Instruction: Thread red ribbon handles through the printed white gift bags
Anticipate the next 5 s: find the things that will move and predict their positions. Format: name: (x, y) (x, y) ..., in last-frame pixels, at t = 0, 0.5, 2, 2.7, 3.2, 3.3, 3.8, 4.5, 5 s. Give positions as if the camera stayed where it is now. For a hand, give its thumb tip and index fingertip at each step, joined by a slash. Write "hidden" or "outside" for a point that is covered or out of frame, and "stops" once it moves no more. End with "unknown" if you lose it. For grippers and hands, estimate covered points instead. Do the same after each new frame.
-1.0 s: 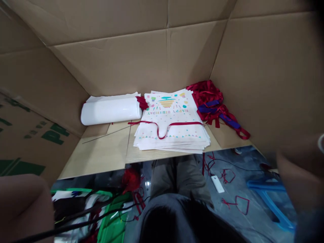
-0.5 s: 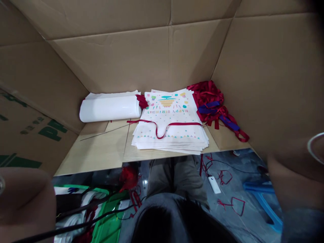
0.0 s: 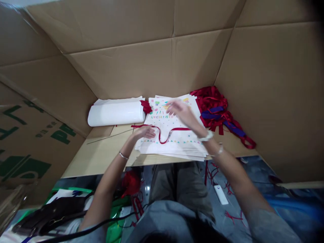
red ribbon: (165, 141) (173, 130) (164, 152) (164, 153) (164, 154) (163, 155) (166, 155) (166, 153) (164, 155)
thin metal threading rod: (112, 136) (112, 136) (112, 136) (112, 136) (112, 136) (112, 136) (114, 134) (147, 127) (174, 121)
left hand: (155, 123)/(155, 131) (153, 122)/(154, 124) (150, 125)/(151, 125) (150, 125)/(151, 127) (151, 125)/(151, 128) (151, 126)/(152, 128) (155, 131)/(154, 134) (156, 130)/(155, 131) (148, 124)/(149, 125)
right hand: (167, 112)/(165, 111) (154, 133)/(153, 131) (150, 124)/(152, 127) (151, 124)/(151, 125) (152, 124)/(152, 125) (152, 121)/(151, 122) (140, 124)/(139, 127) (197, 37)/(196, 47) (152, 122)/(151, 123)

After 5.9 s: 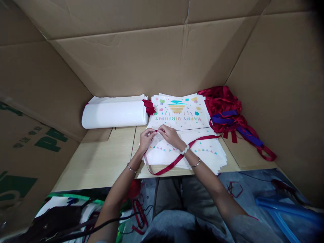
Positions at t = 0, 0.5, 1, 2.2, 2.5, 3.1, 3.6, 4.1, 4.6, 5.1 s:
red ribbon: (172, 165) (172, 165) (168, 168) stops
right hand: (159, 130)/(159, 132) (159, 132)/(159, 133) (164, 127)/(164, 128) (164, 126)/(166, 127) (165, 125)/(167, 126) (165, 126)/(166, 128) (163, 131)/(160, 131) (157, 134)/(158, 132) (158, 133)/(158, 133) (159, 131)/(159, 132)

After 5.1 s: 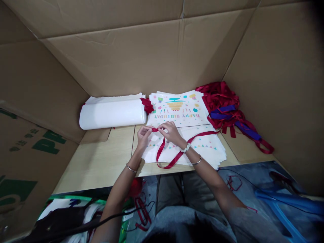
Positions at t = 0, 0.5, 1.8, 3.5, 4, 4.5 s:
red ribbon: (168, 166) (169, 166) (171, 165) (108, 111) (128, 135) hidden
thin metal threading rod: (181, 126) (182, 127) (176, 125) hidden (125, 147) hidden
right hand: (158, 129)/(158, 130) (158, 129)/(157, 130) (157, 125)/(157, 129) (119, 122)/(121, 127) (174, 165)/(171, 150) (187, 164)/(184, 151)

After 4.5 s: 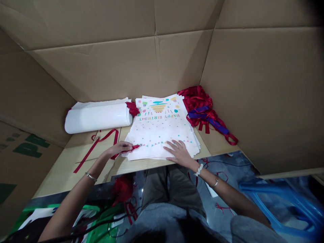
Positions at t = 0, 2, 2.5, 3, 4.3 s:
red ribbon: hidden (111, 129) (110, 131) (110, 131) (100, 139)
thin metal threading rod: hidden (109, 153) (133, 150) (133, 141) (105, 146)
white Happy Birthday gift bag: (161, 126) (161, 129) (161, 120) (155, 114) (157, 112)
stack of printed white gift bags: (162, 128) (163, 130) (162, 120) (156, 113) (156, 110)
right hand: (166, 159)/(163, 147) (172, 104)/(174, 104) (174, 94)/(176, 96) (169, 92)/(170, 92) (167, 129)/(169, 124)

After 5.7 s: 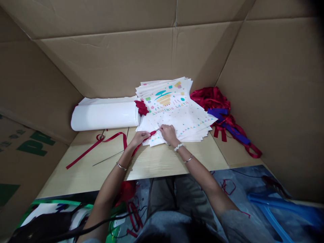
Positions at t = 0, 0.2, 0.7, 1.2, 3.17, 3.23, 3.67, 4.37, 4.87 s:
red ribbon: (110, 138) (110, 139) (111, 138) (111, 139) (113, 139) (113, 139) (112, 140) (109, 151) (112, 145)
thin metal threading rod: (127, 149) (127, 149) (126, 150) (126, 151) (132, 147) (132, 148) (125, 148) (135, 146) (140, 144)
left hand: (152, 135)/(150, 137) (152, 135)/(150, 137) (152, 136)/(150, 138) (151, 136)/(149, 140) (144, 145)/(143, 147) (143, 144)/(143, 147) (128, 149)/(127, 153) (117, 154)/(114, 157) (143, 145)/(139, 147)
right hand: (159, 129)/(160, 130) (160, 128)/(160, 131) (160, 128)/(159, 132) (159, 129)/(158, 132) (160, 139)/(158, 135) stops

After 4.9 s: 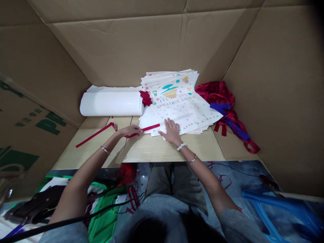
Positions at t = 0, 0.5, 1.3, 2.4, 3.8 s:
red ribbon: (116, 130) (116, 132) (116, 133) (110, 129) (103, 134)
white Happy Birthday gift bag: (178, 109) (177, 109) (178, 109) (171, 119) (172, 119)
left hand: (144, 132)/(141, 134) (137, 135)/(132, 137) (138, 134)/(134, 136) (140, 130)/(137, 133) (140, 136)/(143, 132)
right hand: (160, 130)/(165, 119) (159, 130)/(165, 120) (159, 130)/(164, 120) (149, 142)/(149, 128) (205, 138)/(198, 133)

